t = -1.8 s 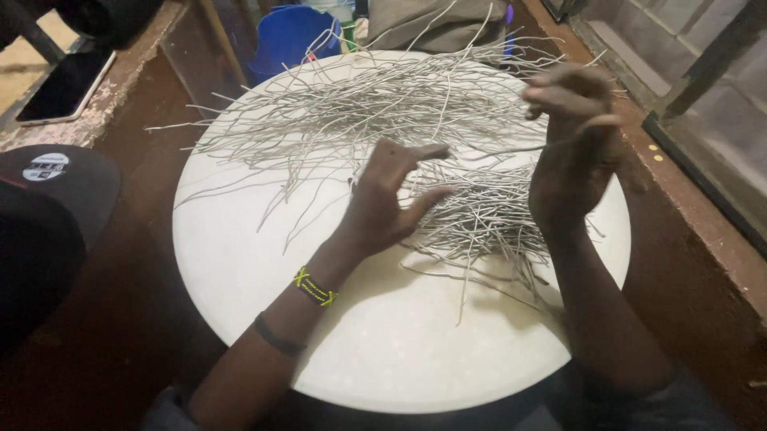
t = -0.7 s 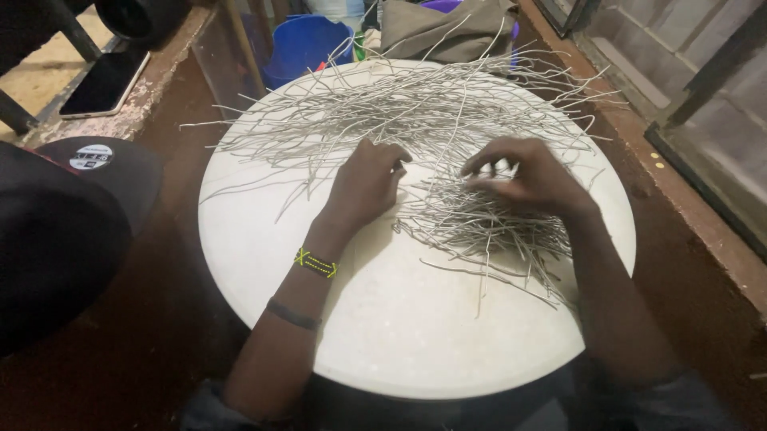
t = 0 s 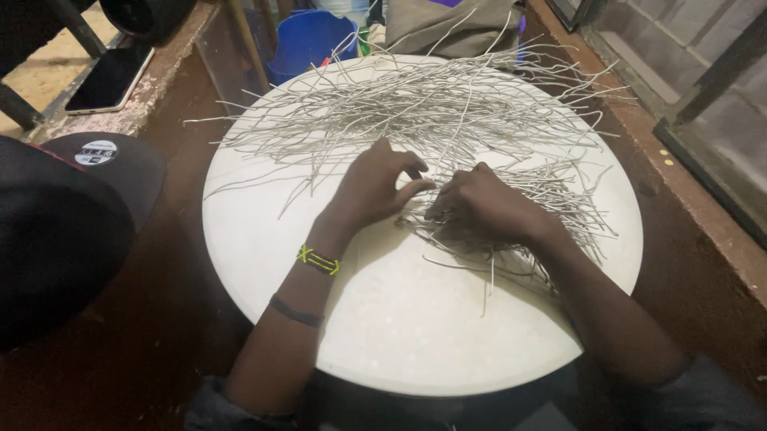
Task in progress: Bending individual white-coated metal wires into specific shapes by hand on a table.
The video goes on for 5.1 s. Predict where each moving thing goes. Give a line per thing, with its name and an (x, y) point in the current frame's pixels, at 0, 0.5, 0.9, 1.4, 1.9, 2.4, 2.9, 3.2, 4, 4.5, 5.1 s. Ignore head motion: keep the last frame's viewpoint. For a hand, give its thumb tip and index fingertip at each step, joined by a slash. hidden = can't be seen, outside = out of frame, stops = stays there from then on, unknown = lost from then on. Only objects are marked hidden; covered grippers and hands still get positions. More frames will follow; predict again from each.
white-coated wire: hidden (434, 159) (398, 102) (451, 119) (437, 151) (445, 159) (435, 157) (442, 175) (440, 149) (433, 137) (437, 177)
left hand: (429, 184)/(424, 171) (419, 166)/(426, 154) (350, 116)/(381, 106) (385, 133)/(408, 121) (422, 146)/(409, 156) (434, 162)/(422, 166) (425, 159)/(419, 156) (435, 181)/(433, 175) (438, 146)/(442, 162) (423, 145)/(432, 144) (399, 177)/(427, 177)
right hand: (441, 232)/(439, 220) (457, 170)/(457, 159) (490, 121)/(526, 63) (497, 122)/(501, 112) (451, 163)/(450, 152) (460, 158)/(456, 158) (449, 157)/(440, 160) (459, 176)/(455, 189) (446, 156)/(436, 157) (436, 150)/(430, 146) (469, 196)/(477, 200)

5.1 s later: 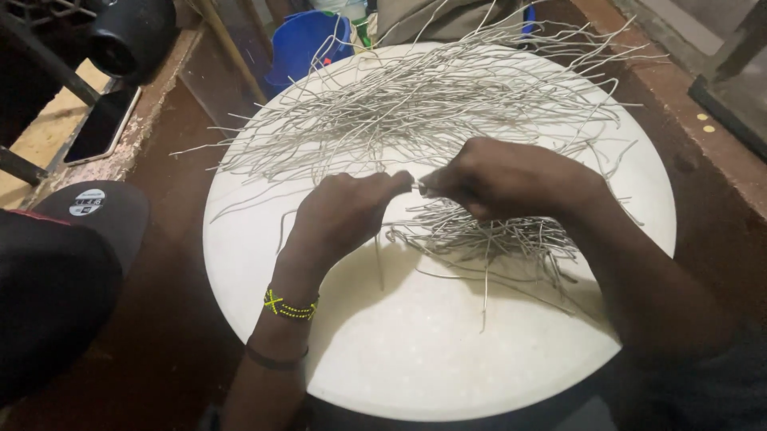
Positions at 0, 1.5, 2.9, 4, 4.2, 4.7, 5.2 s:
white-coated wire: (416, 184) (397, 147) (414, 187) (403, 183) (404, 183) (399, 150) (307, 178)
left hand: (378, 187)/(408, 184) (385, 158)/(383, 165) (400, 189)/(408, 199) (393, 188)/(397, 199) (375, 190)/(390, 194) (400, 174)/(408, 149) (315, 186)/(322, 168)
right hand: (451, 201)/(461, 205) (414, 158)/(402, 150) (423, 192)/(448, 216) (423, 192)/(413, 194) (431, 189)/(420, 190) (404, 144)/(382, 141) (462, 171)/(471, 183)

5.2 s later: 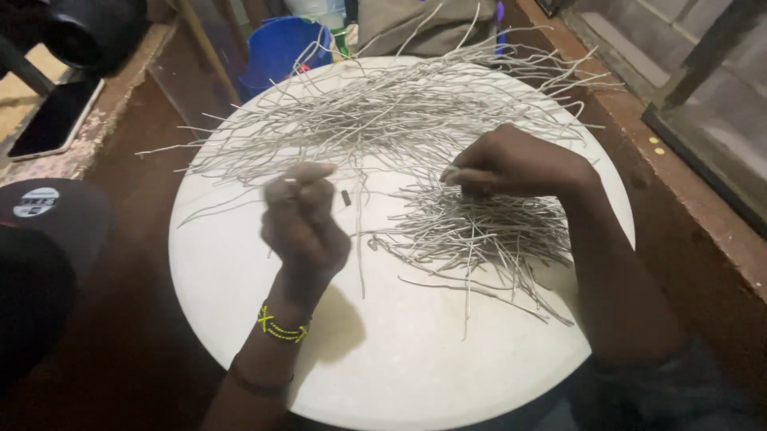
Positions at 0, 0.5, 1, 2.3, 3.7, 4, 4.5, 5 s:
white-coated wire: (300, 182) (311, 199) (435, 110) (407, 119) (410, 136) (401, 155) (400, 162) (403, 153)
left hand: (308, 190)/(315, 172) (230, 146)/(236, 132) (424, 119)/(434, 104) (408, 134)/(407, 133) (386, 147)/(393, 151) (375, 161)/(384, 167) (380, 164)/(388, 172) (385, 156)/(392, 164)
right hand: (449, 182)/(457, 194) (366, 267)/(343, 227) (439, 119)/(430, 145) (420, 142)/(414, 119) (432, 142)/(418, 143) (423, 160)/(417, 171) (418, 167)/(421, 174) (415, 154)/(413, 156)

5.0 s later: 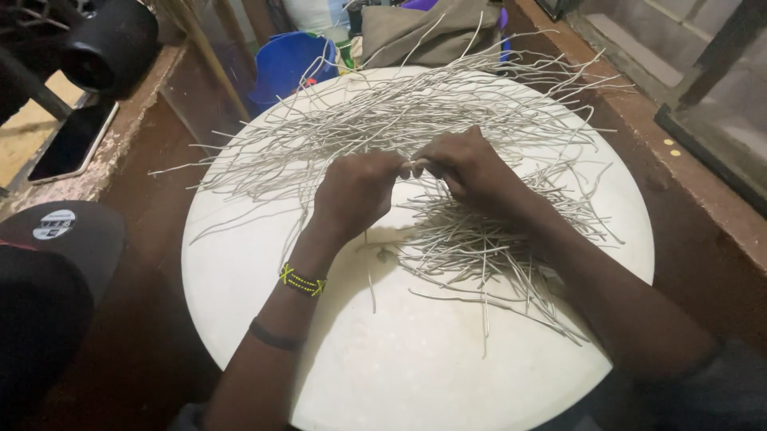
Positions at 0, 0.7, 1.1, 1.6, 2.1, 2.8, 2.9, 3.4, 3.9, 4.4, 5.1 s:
white-coated wire: (409, 164) (408, 142) (387, 129) (420, 171) (418, 189) (409, 177) (410, 176) (410, 174) (407, 163) (410, 154) (410, 138)
left hand: (391, 167)/(398, 175) (396, 143)/(393, 153) (377, 133)/(388, 139) (391, 177)/(405, 179) (394, 187)/(399, 195) (384, 180)/(395, 180) (383, 180)/(397, 178) (383, 178)/(394, 179) (380, 174)/(391, 177) (385, 164)/(401, 165) (392, 154)/(398, 146)
right hand: (421, 164)/(420, 167) (441, 143)/(426, 140) (410, 161)/(394, 133) (454, 174)/(426, 173) (433, 199)/(429, 211) (429, 184)/(425, 186) (437, 182)/(421, 179) (438, 181)/(429, 186) (429, 169)/(434, 182) (428, 152)/(419, 155) (426, 144)/(409, 136)

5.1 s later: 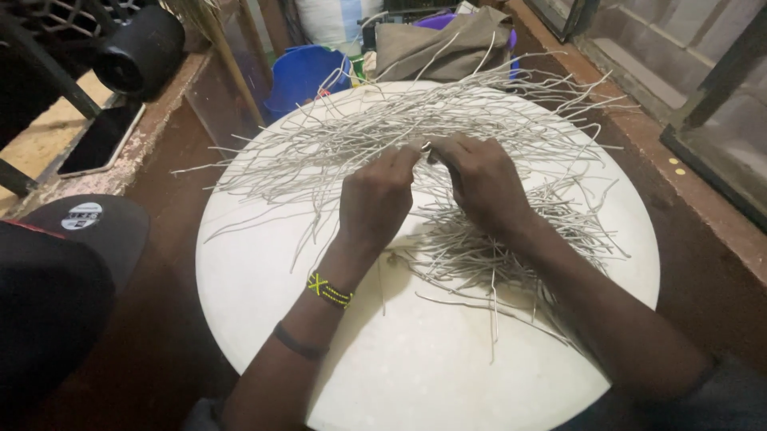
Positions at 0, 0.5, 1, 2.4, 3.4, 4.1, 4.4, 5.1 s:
white-coated wire: (425, 147) (431, 182) (428, 174) (428, 199) (423, 163) (376, 137) (420, 157) hidden
left hand: (407, 162)/(413, 155) (404, 188)/(418, 191) (404, 182)/(415, 180) (402, 205)/(415, 210) (412, 168)/(412, 180) (370, 135)/(390, 131) (405, 146)/(407, 142) (365, 192)/(365, 179)
right hand: (440, 154)/(424, 146) (456, 182)/(445, 196) (452, 172)/(441, 180) (462, 208)/(441, 210) (443, 169)/(439, 176) (490, 198)/(484, 187) (456, 192)/(447, 178) (446, 202)/(440, 177)

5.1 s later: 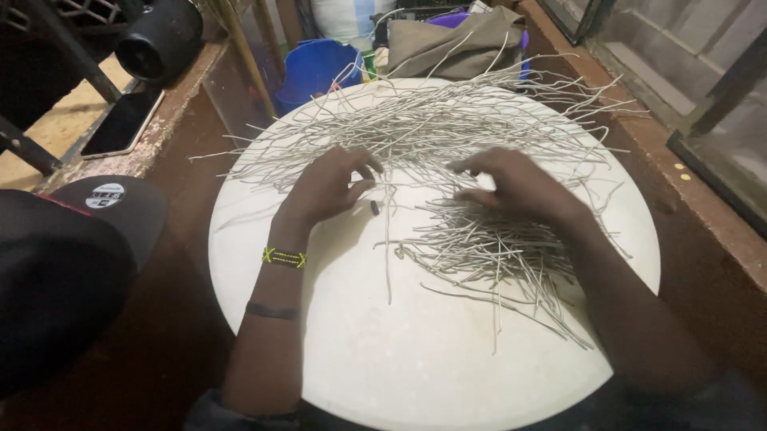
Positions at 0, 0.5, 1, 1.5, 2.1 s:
long white-coated wire: (288, 212) (274, 215) (278, 205) (305, 228) (318, 213)
left hand: (376, 184)/(377, 172) (373, 176)/(373, 160) (359, 169)/(364, 161) (383, 195)/(393, 181) (399, 217)/(414, 214)
right hand: (455, 197)/(450, 172) (459, 187)/(457, 174) (453, 186)/(452, 159) (421, 202)/(415, 173) (444, 139)/(443, 144)

